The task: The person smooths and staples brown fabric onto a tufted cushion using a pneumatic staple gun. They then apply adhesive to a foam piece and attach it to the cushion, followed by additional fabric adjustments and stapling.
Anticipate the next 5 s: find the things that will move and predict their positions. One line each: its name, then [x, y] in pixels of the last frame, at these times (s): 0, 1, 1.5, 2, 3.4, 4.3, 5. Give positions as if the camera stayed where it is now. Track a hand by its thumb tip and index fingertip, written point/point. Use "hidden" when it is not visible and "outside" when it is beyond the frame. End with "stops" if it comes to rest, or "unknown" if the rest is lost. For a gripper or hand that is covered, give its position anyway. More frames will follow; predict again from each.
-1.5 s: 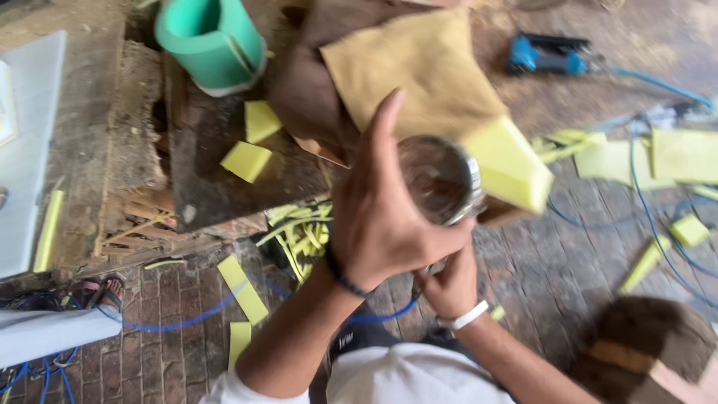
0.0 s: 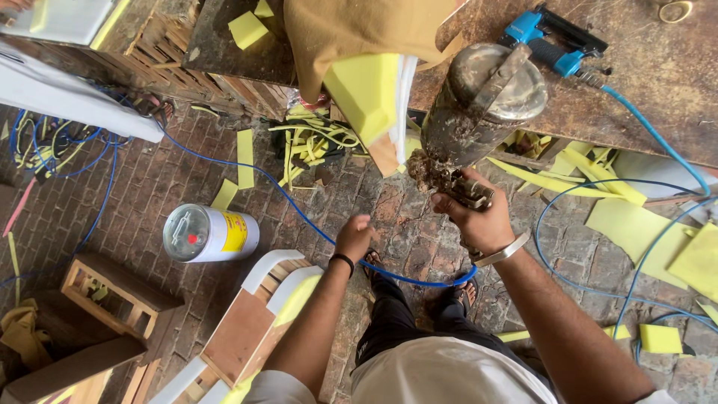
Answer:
metal glue spray gun: [471, 123] [448, 135] [454, 144] [439, 147] [443, 134] [216, 175] [140, 12]
dark blue spray gun air hose: [294, 205] [295, 195] [299, 193] [295, 197] [286, 196] [215, 204] [132, 136]
left hand: [370, 228]/[368, 218] [366, 258]/[364, 251] [362, 260]/[361, 254] [363, 259]/[363, 254] [365, 258]/[363, 252] [296, 234]/[289, 223] [197, 95]/[202, 95]
right hand: [435, 199]/[444, 185] [425, 194]/[447, 169] [427, 194]/[443, 173] [421, 202]/[440, 179] [413, 200]/[422, 192] [262, 241]/[276, 199] [218, 113]/[226, 103]

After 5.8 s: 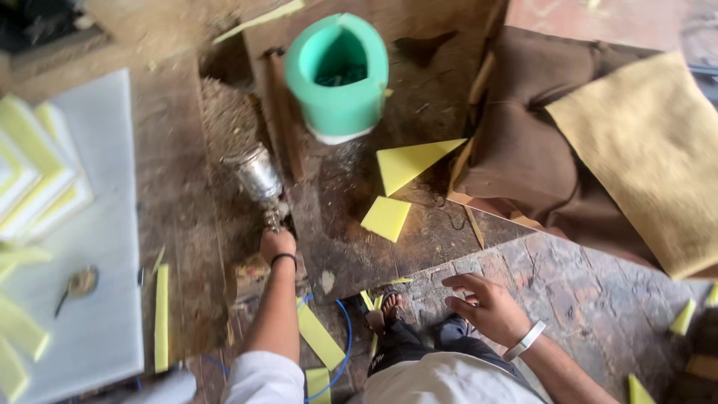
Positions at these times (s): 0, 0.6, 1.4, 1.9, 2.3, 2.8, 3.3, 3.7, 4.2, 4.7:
metal glue spray gun: [260, 185] [544, 201] stops
dark blue spray gun air hose: [347, 331] outside stops
thin yellow foam sheet: hidden hidden [601, 185] [620, 188] outside outside outside outside outside outside
left hand: [281, 225]/[276, 229] [411, 231]/[410, 214] [552, 235]/[559, 228] [550, 195]/[559, 178] [642, 259]/[647, 264] outside outside outside outside outside
right hand: [449, 301]/[443, 283] [558, 365]/[555, 346] [615, 293]/[617, 288] [620, 295]/[623, 289] [624, 335]/[625, 330] outside outside outside outside outside

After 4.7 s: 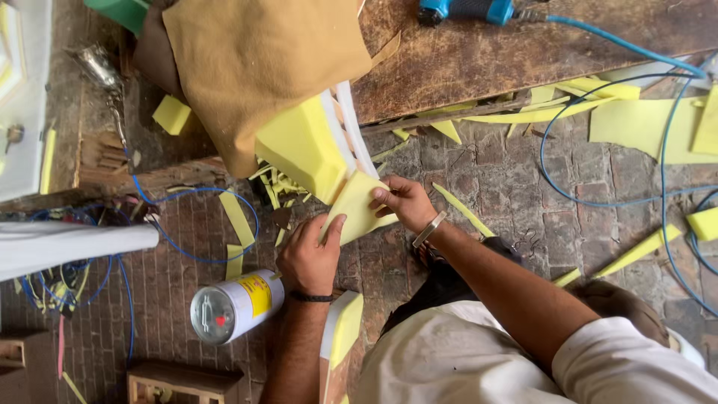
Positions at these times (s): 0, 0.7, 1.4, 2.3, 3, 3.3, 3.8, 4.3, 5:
thin yellow foam sheet: [359, 210] [331, 201] [327, 214] [341, 223] [343, 215] [348, 220] [330, 240] [323, 228] [315, 250]
left hand: [342, 222]/[327, 221] [373, 216]/[363, 189] [357, 219]/[349, 185] [386, 229]/[383, 212] [366, 208]/[340, 167] [373, 220]/[336, 169] [368, 218]/[338, 178] [372, 218]/[343, 179] [351, 229]/[320, 194]
right hand: [378, 192]/[375, 194] [363, 190]/[362, 191] [378, 194]/[386, 193] [383, 196]/[380, 197] [392, 223]/[387, 225] [396, 222]/[396, 216] [387, 222]/[373, 209] [389, 229]/[381, 225] [521, 99]/[511, 92]

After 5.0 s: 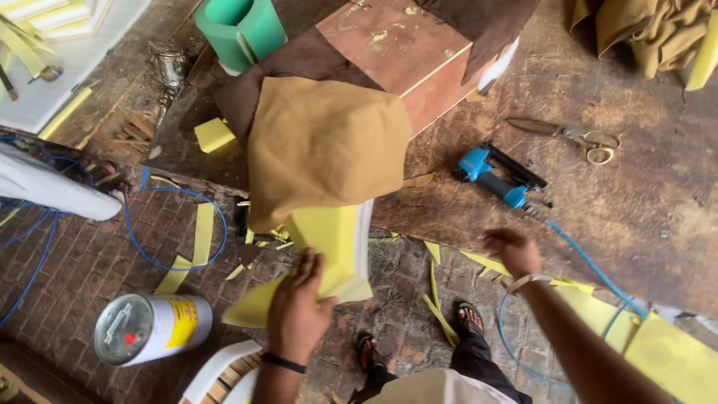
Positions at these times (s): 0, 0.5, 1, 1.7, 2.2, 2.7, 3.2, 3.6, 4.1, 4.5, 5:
thin yellow foam sheet: [286, 299] [287, 308] [306, 337] [296, 292] [287, 324] [287, 324] [283, 314] [287, 305] [285, 308] [288, 294] [263, 297]
large brass-handled scissors: [570, 135] [572, 152] [579, 153] [579, 153] [561, 155] [553, 162] [404, 310] [381, 301] [370, 305] [374, 306] [378, 345]
left hand: [328, 294]/[316, 254] [312, 312]/[304, 277] [315, 325]/[304, 290] [330, 294]/[321, 263] [449, 297]/[442, 277] [396, 315]/[388, 311] [358, 299]/[355, 311] [364, 303]/[364, 311] [363, 299]/[365, 309] [367, 308]/[367, 317] [278, 313]/[257, 300]
right hand: [491, 240]/[485, 231] [587, 192]/[587, 160] [509, 196]/[506, 186] [539, 206]/[542, 192] [585, 186]/[584, 171] [548, 190]/[579, 197] [441, 320]/[450, 291] [422, 306]/[430, 278] [409, 309]/[418, 285] [413, 312]/[424, 294] [427, 379]/[446, 374]

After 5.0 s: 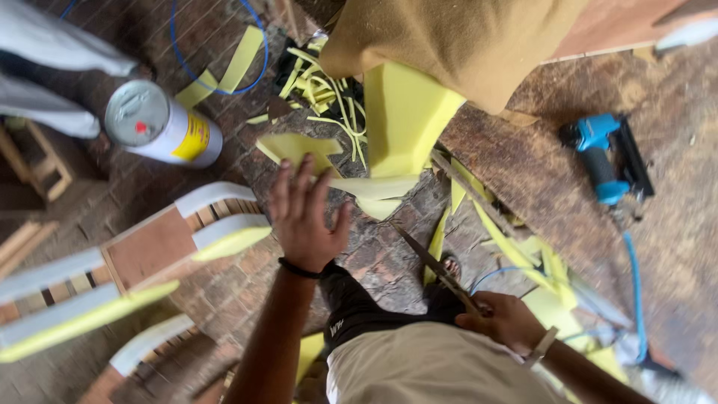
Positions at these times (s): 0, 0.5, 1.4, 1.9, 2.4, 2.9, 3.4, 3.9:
thin yellow foam sheet: [331, 174] [367, 150] [366, 156] [397, 161] [384, 156] [378, 177] [384, 172] [374, 154]
large brass-handled scissors: [443, 275] [414, 264] [437, 259] [485, 179] [403, 148] [371, 196] [357, 217] [364, 212]
left hand: [342, 198]/[324, 175] [385, 161]/[384, 146] [384, 164]/[388, 147] [383, 145]/[377, 132] [361, 137]/[354, 126] [356, 147]/[347, 139] [358, 141]/[348, 134] [348, 137]/[337, 128]
right hand: [460, 319]/[477, 321] [406, 321]/[413, 326] [434, 332]/[441, 348] [584, 227]/[603, 222] [489, 172]/[512, 159] [451, 184]/[454, 153] [464, 215]/[456, 176] [444, 245]/[437, 202]

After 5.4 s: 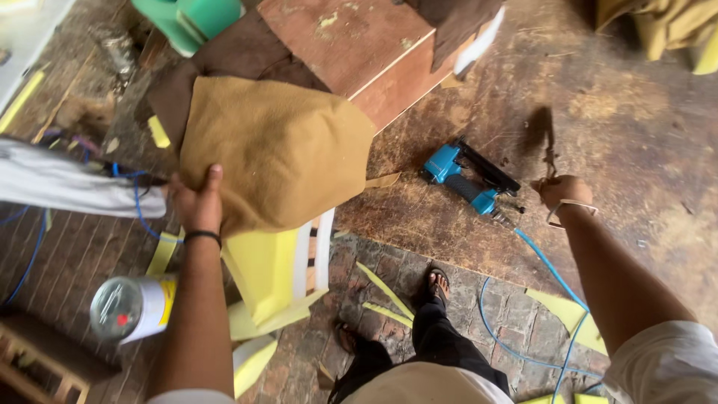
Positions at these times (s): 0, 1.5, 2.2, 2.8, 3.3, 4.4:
brown fabric with tan backing: [275, 151] [262, 280] [294, 260] [305, 246] [337, 229] [347, 225]
left hand: [220, 164]/[178, 165] [285, 300]/[283, 291] [301, 319]/[293, 323] [347, 263]/[331, 224] [354, 264]/[346, 224] [332, 245]/[326, 217]
right hand: [530, 185]/[545, 199] [328, 306]/[327, 285] [345, 313]/[348, 314] [333, 323]/[336, 319] [395, 262]/[365, 264] [425, 224]/[424, 211]

